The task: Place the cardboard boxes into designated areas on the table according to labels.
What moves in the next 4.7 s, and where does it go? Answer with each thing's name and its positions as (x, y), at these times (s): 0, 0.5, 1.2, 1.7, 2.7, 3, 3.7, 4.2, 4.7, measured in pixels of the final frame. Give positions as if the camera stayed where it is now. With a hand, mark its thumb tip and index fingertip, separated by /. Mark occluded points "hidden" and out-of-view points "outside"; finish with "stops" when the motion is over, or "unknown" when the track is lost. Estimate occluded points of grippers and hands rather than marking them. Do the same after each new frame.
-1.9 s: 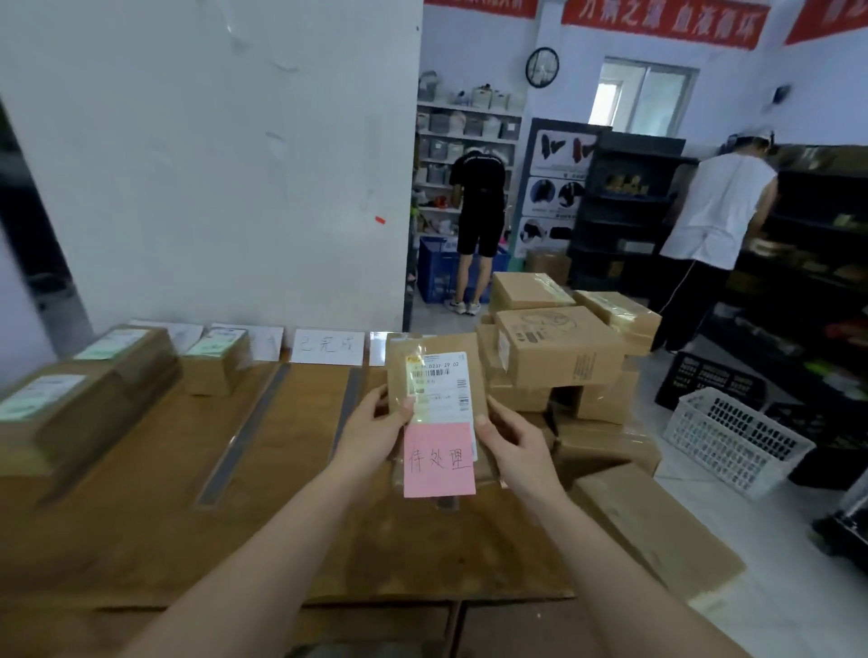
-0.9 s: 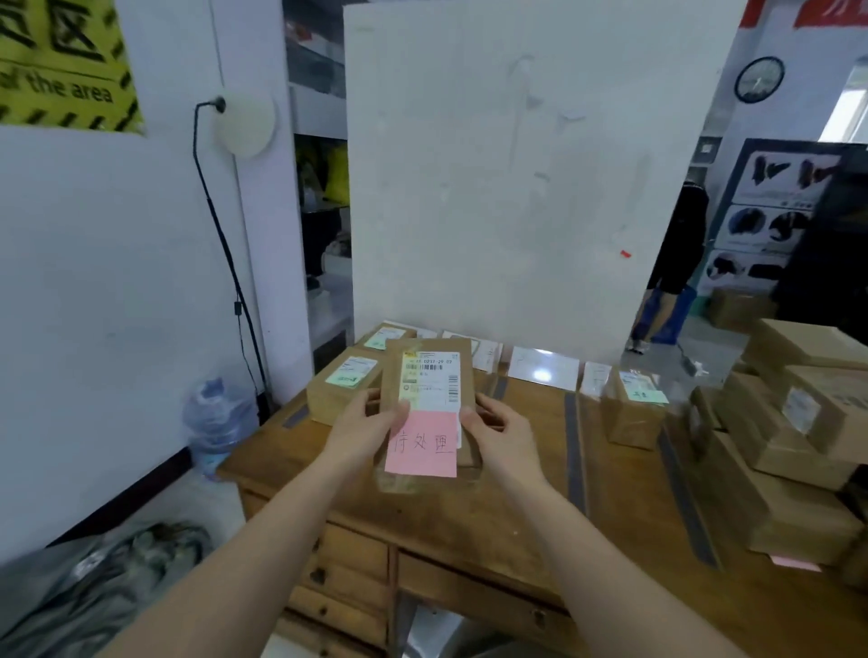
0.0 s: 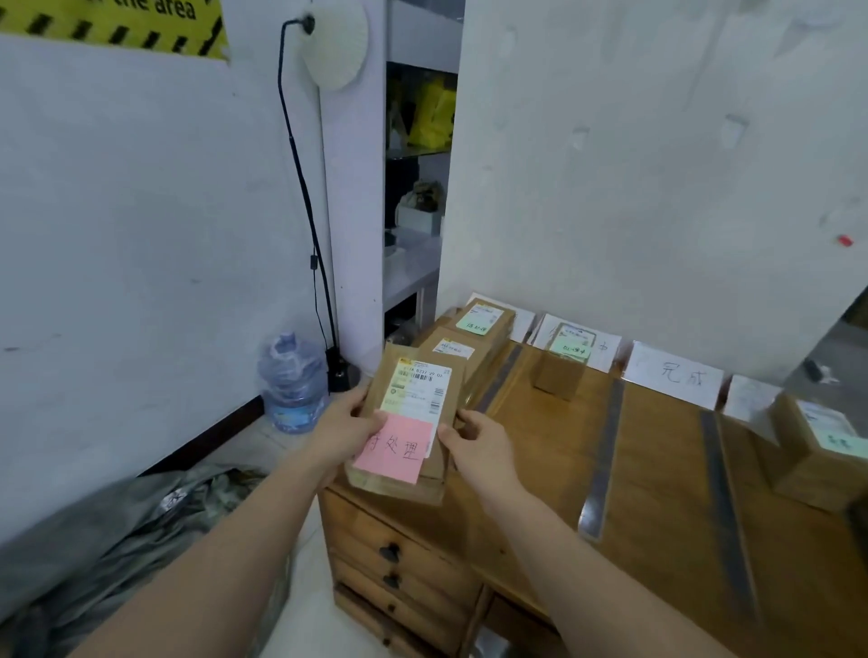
cardboard box with pink note: (408, 421) (391, 426) (392, 440) (388, 432) (480, 453) stops
left hand: (386, 414)/(376, 384) (367, 410)/(364, 400) (373, 420)/(370, 409) (384, 411)/(390, 396) (746, 473)/(757, 435) outside outside outside outside
right hand: (437, 423)/(453, 405) (408, 431)/(429, 421) (410, 445)/(420, 439) (410, 433)/(432, 416) (841, 560)/outside outside outside outside outside

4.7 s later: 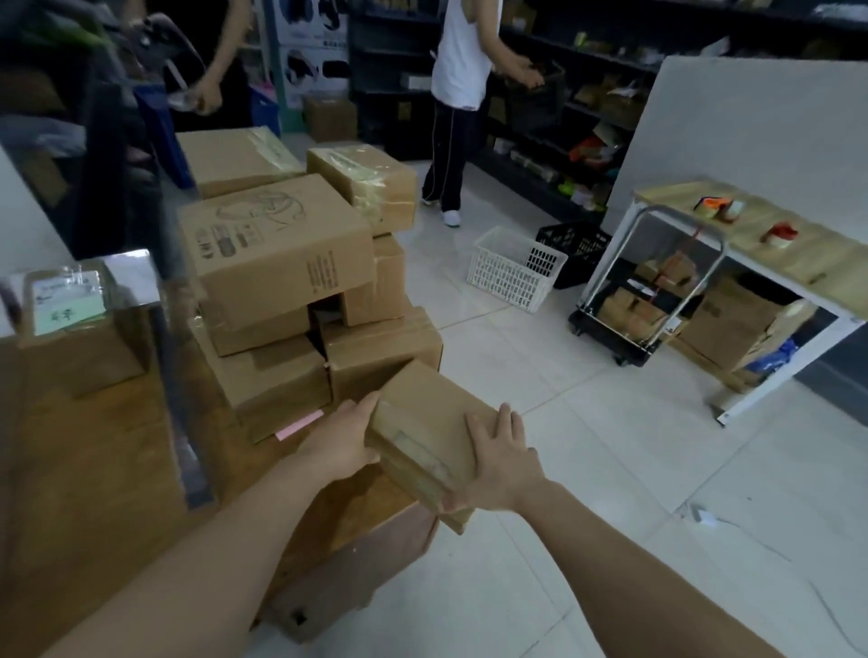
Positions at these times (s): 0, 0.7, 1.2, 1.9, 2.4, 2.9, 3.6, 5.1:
taped cardboard box with green 已完成 note: (431, 437) (393, 454) (401, 447) (353, 441) (201, 508) outside outside outside
left hand: (382, 452)/(380, 386) (341, 412)/(341, 415) (348, 391)/(373, 408) (333, 461)/(279, 423) (158, 554)/(85, 495) outside outside outside
right hand: (438, 505)/(470, 410) (444, 440)/(425, 457) (368, 451)/(424, 383) (395, 424)/(374, 419) (250, 492)/(251, 460) (18, 558)/(56, 509) outside outside

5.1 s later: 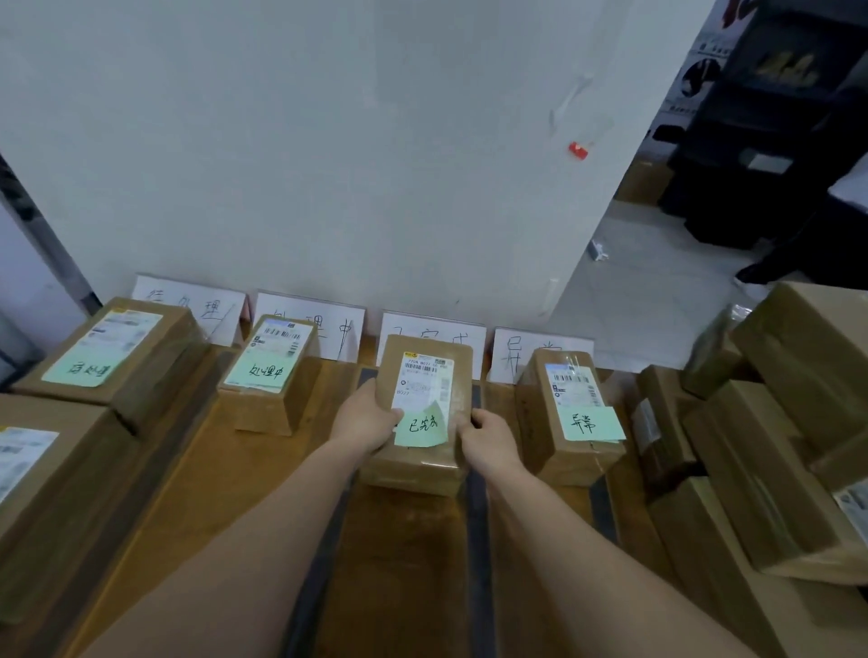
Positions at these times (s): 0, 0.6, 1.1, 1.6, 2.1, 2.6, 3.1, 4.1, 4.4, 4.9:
headset-print cardboard box with yellow note: (844, 482) (844, 482) (844, 482) (844, 482) (844, 482) (844, 482) (844, 482) (844, 482) (844, 482) outside
clear plastic divider with dark base strip: (604, 509) (604, 509) (604, 509) (604, 509) (606, 539) (623, 549) (630, 553) (634, 566) stops
left hand: (398, 410)/(390, 389) (403, 406)/(390, 386) (487, 442)/(471, 391) (583, 634)/(540, 564) outside/(540, 624) outside/(537, 620) outside/(542, 621) (771, 625)/(746, 564) outside outside
right hand: (460, 415)/(451, 414) (459, 410)/(460, 404) (516, 454)/(520, 413) (680, 640)/(685, 582) outside outside outside outside outside outside

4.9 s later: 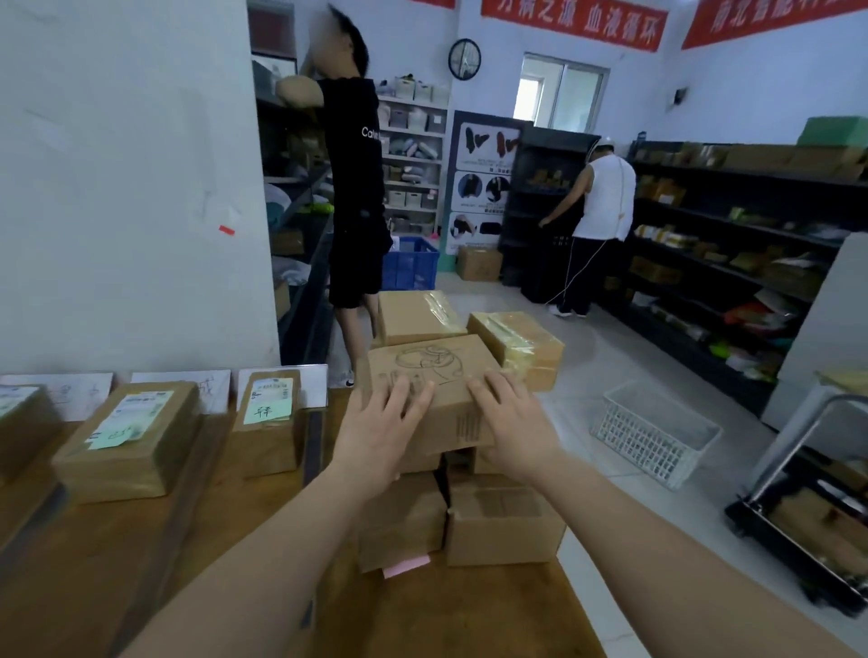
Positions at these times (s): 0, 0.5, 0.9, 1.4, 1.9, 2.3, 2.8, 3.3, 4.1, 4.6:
headset-print cardboard box with yellow note: (434, 391) (436, 354) (394, 350) (311, 381) (157, 425) (77, 466) (63, 527) (85, 551) (96, 548) (98, 538)
left hand: (405, 459)/(428, 373) (394, 383)/(363, 299) (349, 394)/(282, 340) (232, 421)/(207, 386) (35, 468)/(7, 437) outside outside outside/(5, 534) (24, 569)/(23, 536) (66, 471)/(77, 451)
right hand: (478, 443)/(470, 369) (465, 411)/(490, 332) (446, 369)/(470, 336) (358, 403)/(375, 397) (208, 429)/(228, 434) (111, 457)/(136, 457) (78, 511)/(95, 517) (106, 541)/(116, 532) (92, 550)/(132, 506) (119, 458)/(152, 416)

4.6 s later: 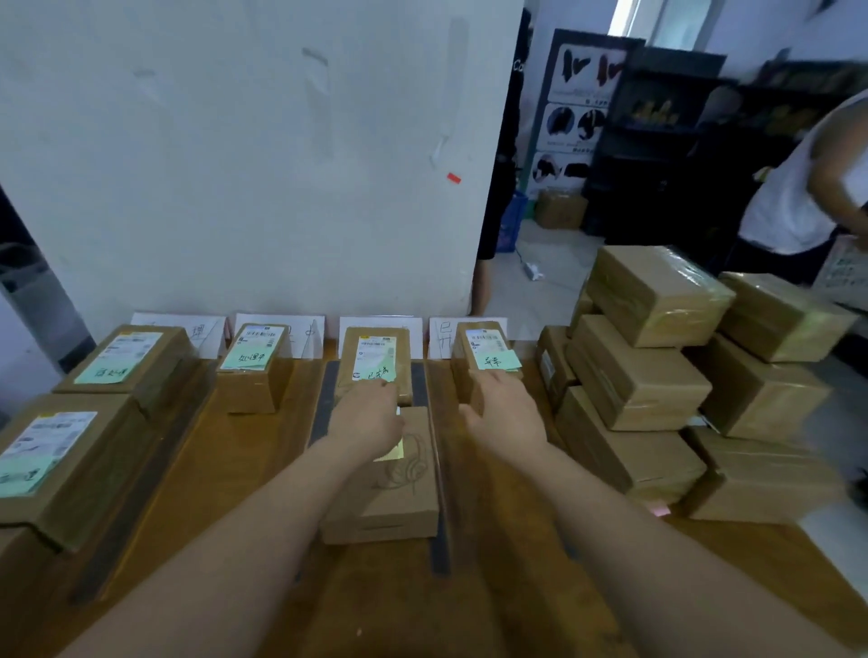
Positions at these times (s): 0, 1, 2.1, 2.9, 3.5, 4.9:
small taped cardboard box with green 异常 note: (787, 315) (787, 315) (753, 313) (796, 283) (722, 370) (514, 437)
left hand: (401, 409)/(395, 391) (737, 389)/(727, 357) (760, 335)/(751, 309) (835, 306)/(814, 300) (748, 388)/(697, 369) (497, 437)/(487, 431)
right hand: (460, 402)/(469, 365) (830, 411)/(827, 375) (789, 315)/(811, 298) outside/(848, 311) (808, 382)/(774, 365) (541, 440)/(541, 432)

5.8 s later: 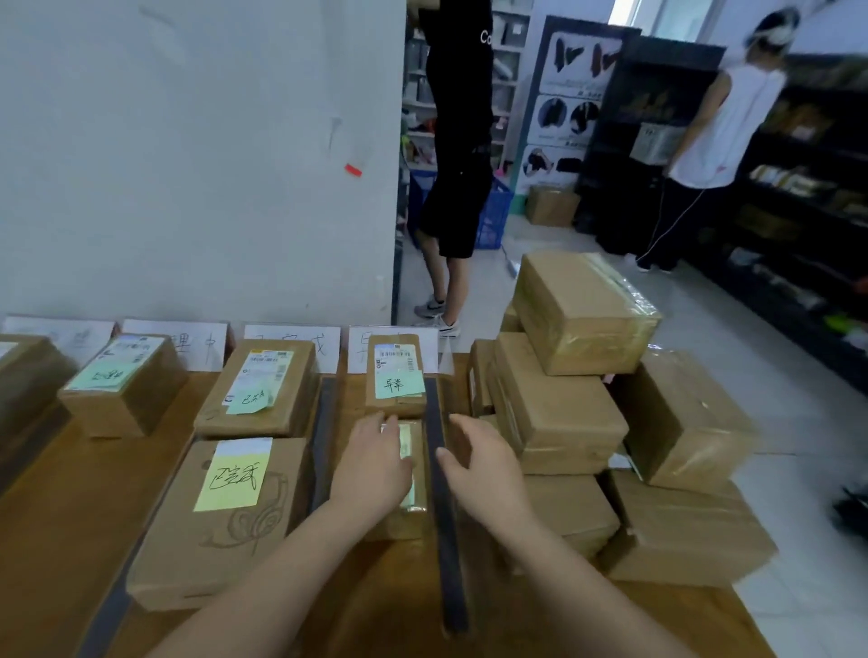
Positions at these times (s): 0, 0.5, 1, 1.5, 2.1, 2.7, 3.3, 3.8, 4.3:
taped cardboard box with green 处理中 note: (585, 311) (583, 308) (579, 310) (602, 309) (619, 274) (573, 322) (446, 325) (216, 437) outside
left hand: (414, 448)/(397, 405) (562, 346)/(556, 300) (591, 299)/(552, 291) (608, 282)/(611, 258) (600, 222)/(613, 245) (593, 277)/(593, 253) (447, 340)/(483, 262) (132, 464)/(22, 351) outside
right hand: (438, 445)/(448, 408) (605, 343)/(625, 300) (612, 325)/(632, 283) (642, 277)/(651, 289) (726, 236)/(695, 255) (653, 264)/(666, 227) (607, 228)/(515, 285) (318, 339)/(267, 434) outside

